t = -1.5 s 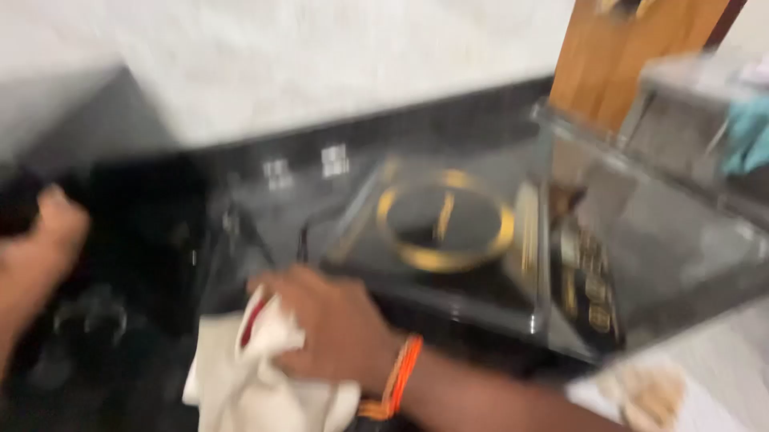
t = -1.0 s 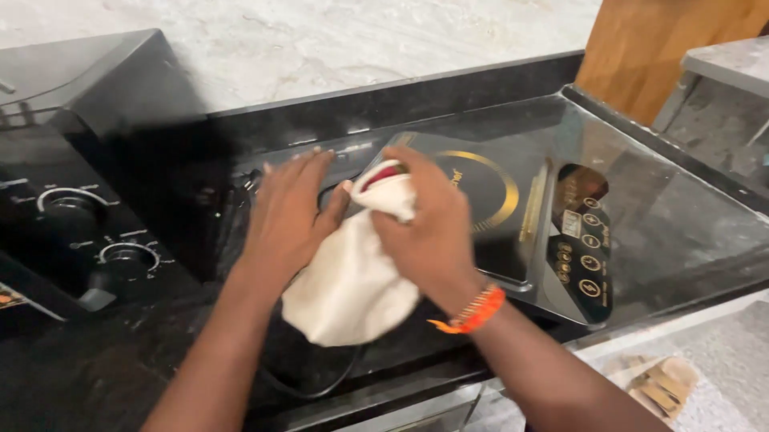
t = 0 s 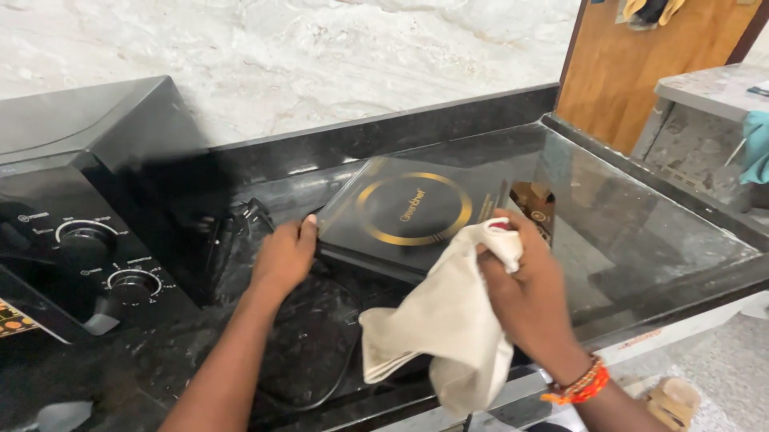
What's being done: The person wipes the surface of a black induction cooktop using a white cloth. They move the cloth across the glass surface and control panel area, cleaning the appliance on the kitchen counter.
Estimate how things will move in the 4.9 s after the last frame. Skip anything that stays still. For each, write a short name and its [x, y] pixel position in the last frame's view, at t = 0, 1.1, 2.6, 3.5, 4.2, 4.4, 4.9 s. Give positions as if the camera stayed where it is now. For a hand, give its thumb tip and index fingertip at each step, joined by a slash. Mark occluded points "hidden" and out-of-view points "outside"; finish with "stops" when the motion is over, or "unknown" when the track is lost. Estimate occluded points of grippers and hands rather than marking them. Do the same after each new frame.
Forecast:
white cloth: [451, 314] [461, 190] [408, 273] [406, 280] [343, 265] [360, 260] [384, 258]
black induction cooktop: [439, 228] [390, 237] [389, 278] [382, 274] stops
left hand: [312, 219]/[308, 236] [303, 217]/[275, 221] [301, 216]/[298, 209] [350, 229]/[349, 218] [277, 182]/[318, 177] [280, 185]/[318, 184] [312, 209]/[315, 233]
right hand: [489, 256]/[495, 217] [469, 150]/[470, 140] [345, 224]/[341, 172] [353, 240]/[369, 187] [337, 253]/[367, 230] [358, 227]/[373, 215] [418, 256]/[445, 214]

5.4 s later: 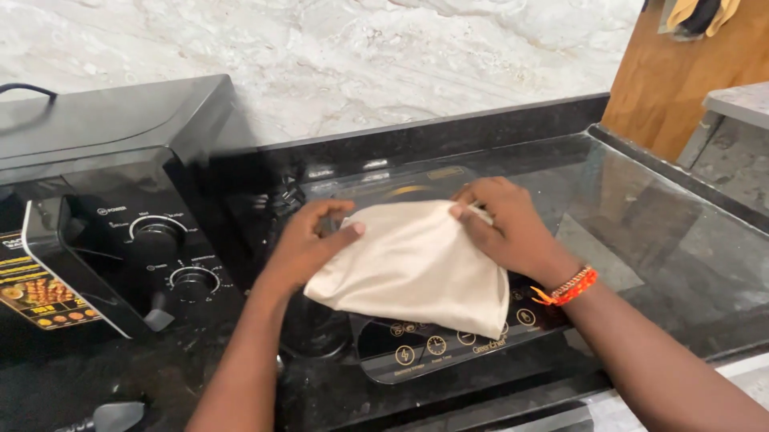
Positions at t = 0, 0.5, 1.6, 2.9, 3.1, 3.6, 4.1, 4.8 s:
white cloth: [415, 266] [418, 285] [417, 278] [416, 285] [416, 287] [418, 292] [417, 264] [435, 256]
left hand: [356, 229]/[350, 215] [376, 236]/[369, 235] [382, 229]/[380, 225] [367, 236]/[356, 244] [371, 227]/[363, 235] [372, 238]/[367, 241] [359, 217]/[364, 244] [370, 257]/[376, 241]
right hand: [452, 219]/[458, 213] [447, 261]/[469, 229] [444, 233]/[455, 223] [440, 222]/[454, 225] [450, 198]/[469, 212] [442, 242]/[453, 232] [447, 200]/[453, 193] [465, 202]/[458, 190]

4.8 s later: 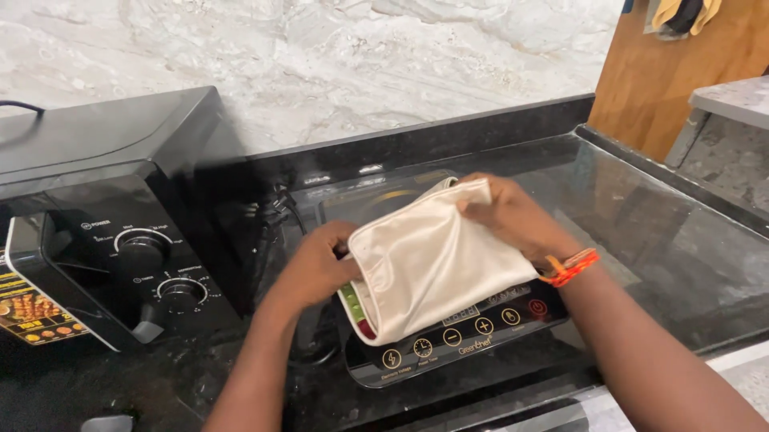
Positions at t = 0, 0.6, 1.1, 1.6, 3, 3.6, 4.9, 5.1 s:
white cloth: [430, 258] [425, 261] [402, 250] [399, 245] [395, 251] [397, 251] [407, 255] [408, 267]
left hand: [366, 260]/[372, 244] [369, 253]/[374, 240] [338, 237]/[348, 255] [325, 217]/[310, 233] [338, 237]/[335, 229] [345, 231]/[330, 206] [333, 195]/[324, 224] [338, 212]/[318, 237]
right hand: [459, 204]/[452, 192] [462, 196]/[454, 186] [427, 194]/[419, 189] [411, 182]/[426, 179] [421, 216]/[425, 206] [416, 197]/[423, 216] [425, 175]/[438, 195] [421, 193]/[428, 216]

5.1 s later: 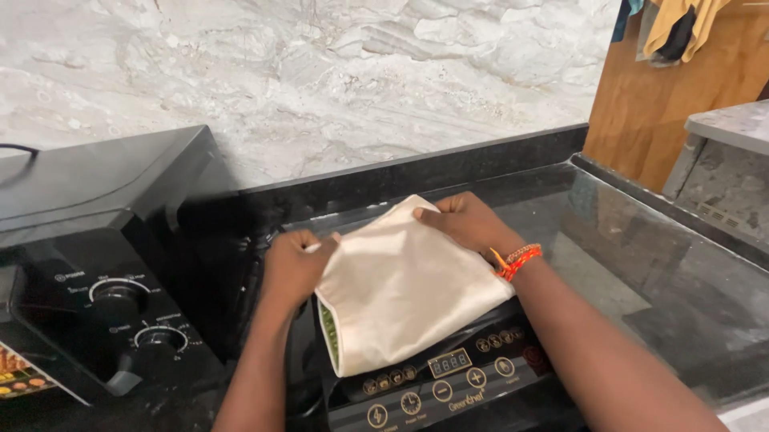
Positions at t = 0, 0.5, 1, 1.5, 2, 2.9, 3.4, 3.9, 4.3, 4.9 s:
white cloth: [404, 288] [401, 290] [403, 277] [404, 287] [404, 302] [407, 293] [400, 280] [398, 283] [400, 282] [385, 280]
left hand: [334, 235]/[315, 260] [349, 239]/[343, 265] [340, 228]/[332, 244] [341, 229]/[354, 249] [339, 229]/[355, 241] [352, 247]/[356, 251] [349, 240]/[334, 250] [426, 311]/[404, 260] [403, 306]/[366, 252] [384, 305]/[348, 244]
right hand: [415, 215]/[423, 237] [413, 217]/[420, 231] [412, 210]/[425, 214] [428, 185]/[414, 211] [417, 219]/[407, 228] [415, 199]/[408, 210] [411, 213]/[416, 200] [412, 216]/[403, 216] [420, 220]/[410, 217] [372, 290]/[377, 241]

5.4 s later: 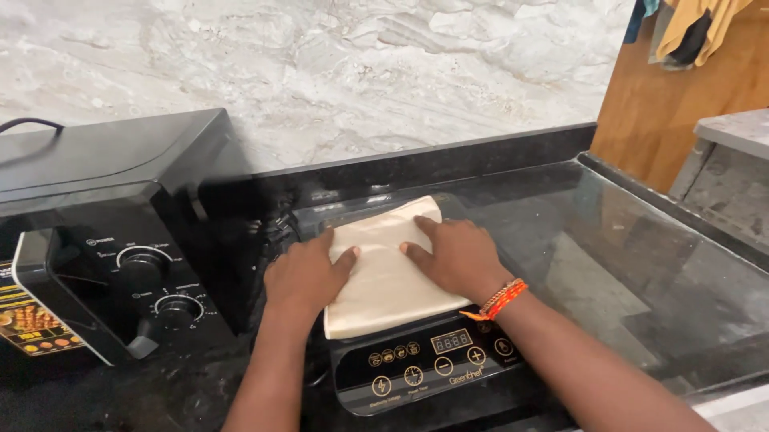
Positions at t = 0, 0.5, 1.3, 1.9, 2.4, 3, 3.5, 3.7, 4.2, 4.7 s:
white cloth: [390, 271] [403, 273] [410, 233] [410, 226] [392, 233] [387, 241] [400, 237] [395, 236] [407, 279] [406, 266]
left hand: [358, 251]/[332, 227] [356, 251]/[323, 218] [325, 206]/[341, 232] [341, 198]/[401, 220] [348, 224]/[329, 176] [341, 234]/[329, 216] [347, 212]/[335, 211] [361, 240]/[342, 217] [330, 212]/[360, 221] [346, 226]/[352, 239]
right hand: [404, 248]/[418, 221] [426, 246]/[418, 224] [450, 203]/[443, 160] [459, 201]/[453, 149] [434, 224]/[427, 169] [432, 216]/[432, 198] [450, 188]/[444, 195] [452, 183]/[443, 195] [458, 206]/[404, 202] [419, 273]/[405, 212]

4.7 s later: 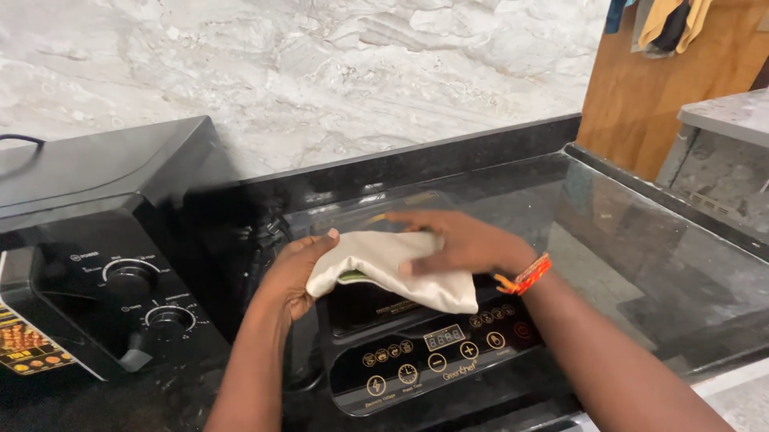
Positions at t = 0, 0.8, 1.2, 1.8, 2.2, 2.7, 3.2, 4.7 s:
white cloth: [394, 268] [401, 245] [391, 280] [398, 288] [385, 249] [395, 277] [376, 252] [364, 245]
left hand: [332, 230]/[340, 243] [344, 242]/[326, 241] [340, 246]/[332, 243] [359, 247]/[358, 220] [324, 230]/[316, 209] [327, 224]/[312, 211] [328, 222]/[311, 217] [310, 239]/[321, 262]
right hand: [407, 274]/[390, 213] [356, 277]/[355, 230] [364, 271]/[373, 220] [362, 290]/[357, 225] [341, 247]/[337, 210] [340, 287]/[330, 244] [330, 257]/[326, 221] [315, 256]/[310, 217]

